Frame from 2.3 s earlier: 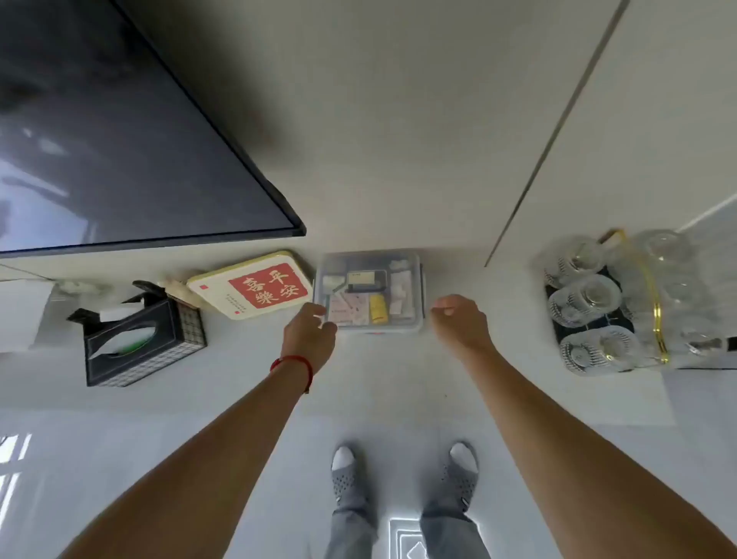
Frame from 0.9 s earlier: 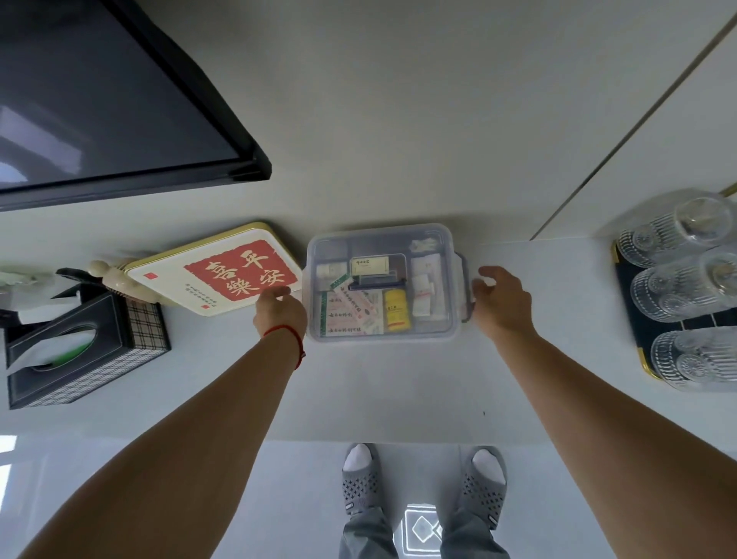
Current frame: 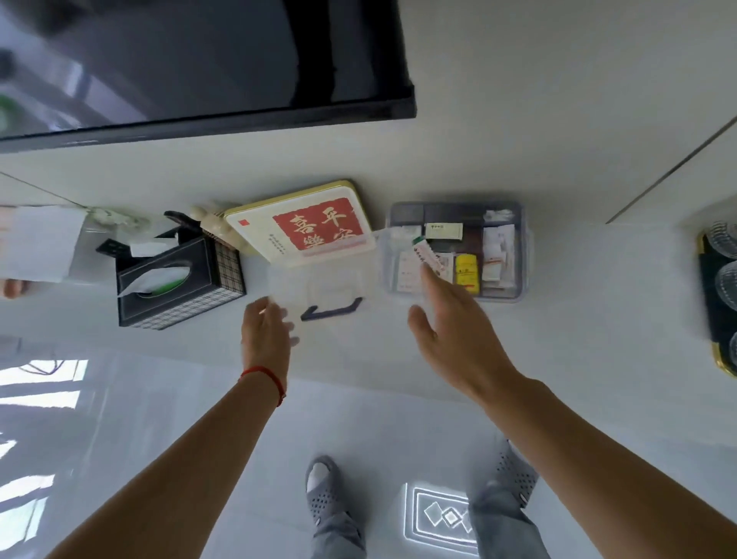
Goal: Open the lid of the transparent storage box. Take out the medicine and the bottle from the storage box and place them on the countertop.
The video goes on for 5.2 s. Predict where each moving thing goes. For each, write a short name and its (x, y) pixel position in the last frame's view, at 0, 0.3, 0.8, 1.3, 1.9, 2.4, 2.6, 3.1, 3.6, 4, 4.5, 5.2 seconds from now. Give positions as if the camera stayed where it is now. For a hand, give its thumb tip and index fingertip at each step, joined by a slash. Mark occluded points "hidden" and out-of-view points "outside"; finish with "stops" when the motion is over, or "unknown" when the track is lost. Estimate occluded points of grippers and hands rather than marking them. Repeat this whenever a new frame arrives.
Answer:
clear lid with dark handle: (330, 309) (282, 339) (293, 311) (293, 311) (293, 311) (293, 311) (293, 311) (293, 311) (293, 311) (293, 311) (293, 311) (306, 332)
transparent storage box: (457, 258) (457, 258) (457, 258) (450, 263) (439, 277) stops
gray compartment tray with small medicines: (455, 251) (455, 251) (455, 251) (450, 251) (444, 273) (443, 274) (443, 273) (420, 264) (276, 297) (291, 306) (296, 296) (318, 265)
left hand: (272, 307)/(277, 299) (238, 333)/(245, 329) (267, 321)/(258, 308) (389, 260)/(400, 265) (388, 259)/(394, 225) (370, 269)/(381, 238) (369, 263)/(380, 233) (343, 265)/(351, 257) (216, 294)/(224, 288) (239, 302)/(248, 293) (229, 307)/(243, 303) (280, 325)/(286, 307)
right hand: (415, 308)/(417, 275) (334, 348)/(342, 337) (361, 342)/(361, 324) (503, 288)/(506, 275) (471, 269)/(467, 259) (466, 272)/(465, 263) (465, 271)/(464, 263) (445, 262)/(447, 268) (295, 292)/(292, 289) (307, 299)/(304, 298) (323, 297)/(315, 291) (340, 260)/(336, 256)

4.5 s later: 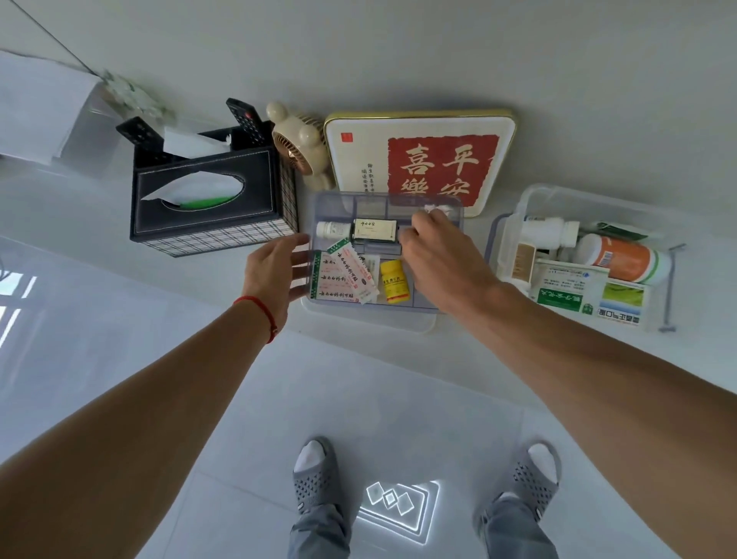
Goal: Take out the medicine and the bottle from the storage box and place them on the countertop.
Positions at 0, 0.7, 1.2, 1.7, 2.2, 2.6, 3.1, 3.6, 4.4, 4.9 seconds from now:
clear lid with dark handle: (368, 309) (391, 298) (369, 317) hidden hidden hidden hidden hidden hidden hidden
gray compartment tray with small medicines: (383, 251) (423, 218) (379, 262) (370, 268) (363, 264) stops
orange bottle with white cap: (622, 259) (622, 259) (622, 259) (622, 259) (622, 259) (622, 259) (610, 258) (651, 289) (462, 321) (468, 319)
small white bottle: (548, 233) (548, 233) (548, 233) (548, 233) (548, 233) (548, 233) (548, 233) (548, 233) (569, 224) (507, 345)
left hand: (295, 246)/(309, 245) (351, 283)/(357, 262) (304, 254)/(324, 252) (302, 256)/(322, 263) (469, 274)/(486, 246) (556, 280)/(563, 267) (590, 293)/(588, 254) (629, 318)/(615, 262) (487, 343)/(468, 305) (467, 344)/(470, 296)
right hand: (426, 259)/(417, 250) (466, 217)/(455, 211) (410, 265)/(405, 255) (398, 277)/(392, 262) (564, 267)/(557, 245) (640, 274)/(642, 244) (627, 279)/(635, 250) (678, 302)/(665, 266) (569, 223)/(595, 208) (506, 369)/(509, 338)

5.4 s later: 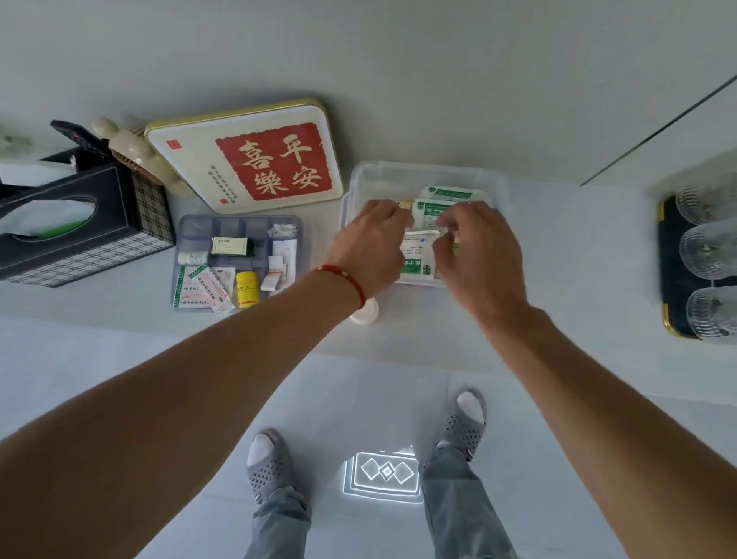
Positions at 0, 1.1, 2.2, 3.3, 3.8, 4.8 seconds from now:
white and green medicine sachets: (417, 256) (417, 256) (414, 249) (326, 294) (348, 365) (372, 354)
medicine box with green landscape picture: hidden hidden (442, 275) (432, 370) (446, 345) (408, 331)
left hand: (388, 244)/(405, 223) (417, 217)/(420, 197) (417, 250)/(431, 208) (321, 301)/(315, 288) (348, 374)/(345, 363) (375, 365)/(370, 359)
right hand: (450, 236)/(443, 224) (451, 240)/(462, 200) (427, 267)/(439, 248) (427, 370)/(433, 349) (444, 348)/(448, 322) (406, 323)/(413, 310)

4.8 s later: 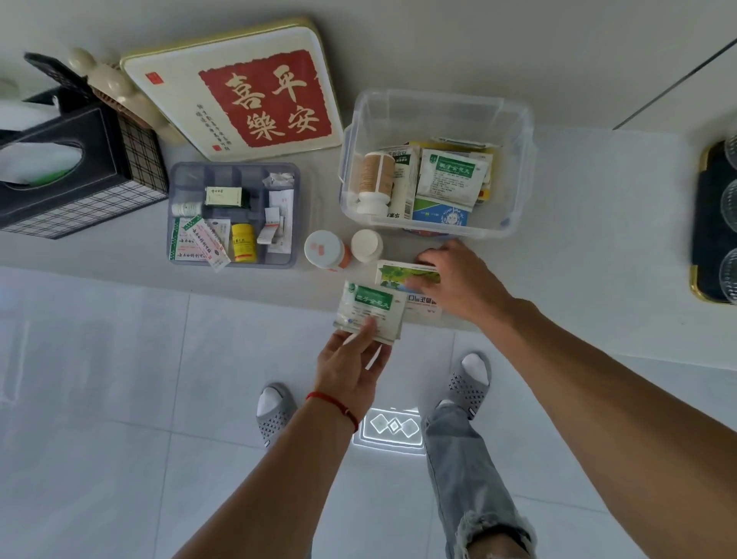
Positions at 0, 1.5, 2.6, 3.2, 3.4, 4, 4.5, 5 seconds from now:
white bottle with tan label: (374, 183) (385, 164) (490, 284) (480, 279) (475, 272) (466, 276) stops
white and green medicine sachets: (371, 311) (400, 286) stops
medicine box with green landscape picture: (409, 288) (434, 288) stops
white medicine box with green face graphic: (401, 181) (406, 164) (512, 303) (509, 297) (505, 294) (531, 281) stops
white and green medicine sachets: (451, 177) (451, 177) (451, 177) (451, 177) (451, 177) (441, 172) (448, 204) (447, 205)
left hand: (373, 323)/(370, 316) (349, 202)/(342, 172) (499, 280)/(495, 280) (485, 269)/(472, 267) (479, 264)/(469, 253) (416, 167)/(402, 153) (416, 151)/(400, 149) (419, 147)/(415, 132)
right hand: (407, 280)/(416, 267) (367, 154)/(394, 162) (519, 303)/(508, 304) (526, 292)/(533, 292) (516, 292)/(533, 293) (468, 175)/(461, 142) (473, 174)/(462, 144) (459, 187)/(462, 146)

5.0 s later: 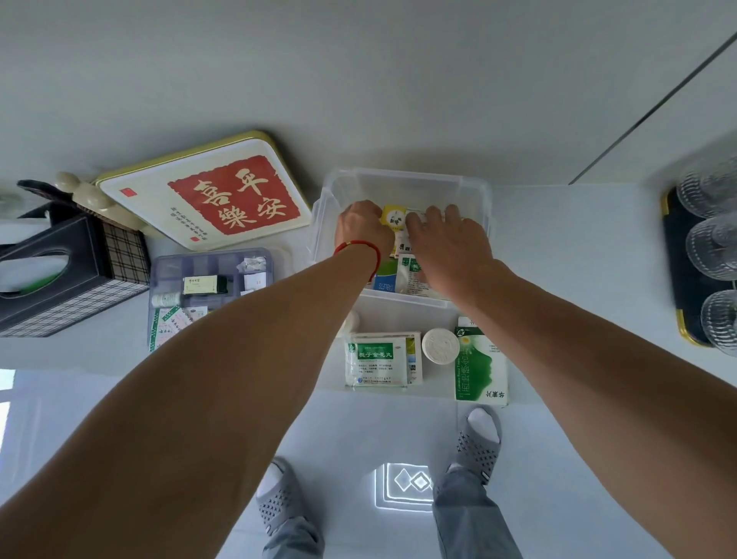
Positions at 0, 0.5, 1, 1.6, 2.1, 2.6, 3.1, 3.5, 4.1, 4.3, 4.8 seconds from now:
white and green medicine sachets: (415, 274) (405, 268) (417, 249) (547, 322) (462, 365) (472, 366) stops
slim white medicine box with red stripe: hidden hidden (406, 286) (403, 286) (489, 392) (481, 371) stops
yellow medicine box: (397, 221) (397, 221) (397, 221) (397, 221) (397, 221) (397, 221) (423, 236) (410, 235) (417, 213) (479, 229) (677, 334)
left hand: (382, 222)/(378, 208) (369, 249)/(384, 228) (389, 276)/(397, 251) (386, 317)/(386, 293) (476, 419)/(469, 404) (448, 411)/(461, 394) (376, 248)/(382, 220) (376, 225)/(374, 221) (357, 205)/(367, 171) (426, 190)/(447, 158) (606, 259)/(625, 240)
right hand: (425, 256)/(422, 218) (424, 265)/(414, 230) (422, 264)/(418, 247) (537, 322)/(548, 299) (499, 362)/(512, 341) (478, 232)/(466, 231) (426, 278)/(435, 252) (436, 249)/(437, 231) (459, 257)/(482, 199) (520, 251)/(525, 231) (681, 321)/(681, 302)

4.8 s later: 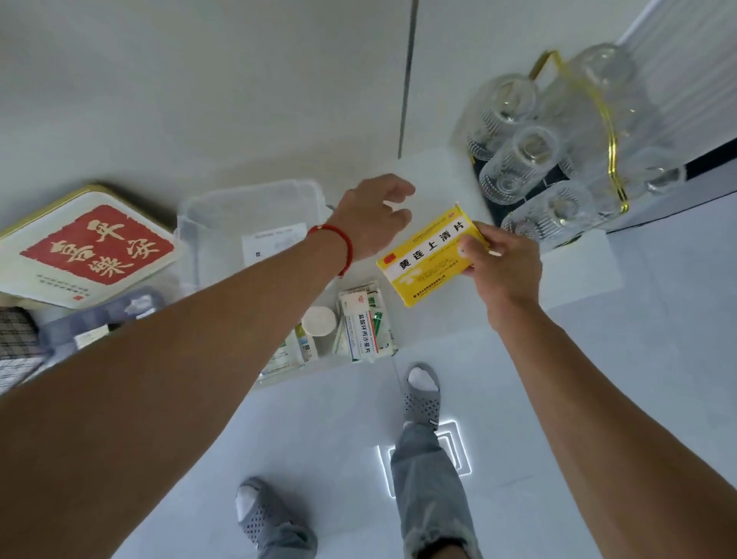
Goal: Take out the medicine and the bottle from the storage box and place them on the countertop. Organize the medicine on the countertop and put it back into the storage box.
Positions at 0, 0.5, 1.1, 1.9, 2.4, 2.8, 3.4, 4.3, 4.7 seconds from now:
white medicine box with green face graphic: (367, 320) (367, 320) (367, 320) (367, 320) (357, 318) (361, 319) (388, 298) (164, 252) (159, 252)
white and green medicine sachets: (364, 325) (364, 325) (364, 325) (349, 325) (358, 326) (362, 325) (400, 316) (185, 271) (180, 276)
slim white medicine box with red stripe: (360, 325) (360, 325) (363, 315) (368, 314) (378, 314) (376, 314) (423, 304) (248, 245) (237, 256)
yellow medicine box: (433, 255) (450, 283) stops
left hand: (403, 214)/(415, 196) (382, 261)/(403, 247) (324, 352)/(342, 342) (331, 368)/(335, 347) (362, 366)/(349, 337) (361, 353)/(364, 346) (394, 329)/(380, 322) (164, 280)/(173, 263) (158, 284)/(169, 266)
right hand: (466, 244)/(454, 230) (480, 286)/(490, 286) (359, 317)/(387, 310) (353, 326)/(386, 303) (357, 323)/(384, 313) (365, 322)/(380, 320) (401, 312)/(418, 288) (253, 241)/(259, 232) (247, 245)/(257, 249)

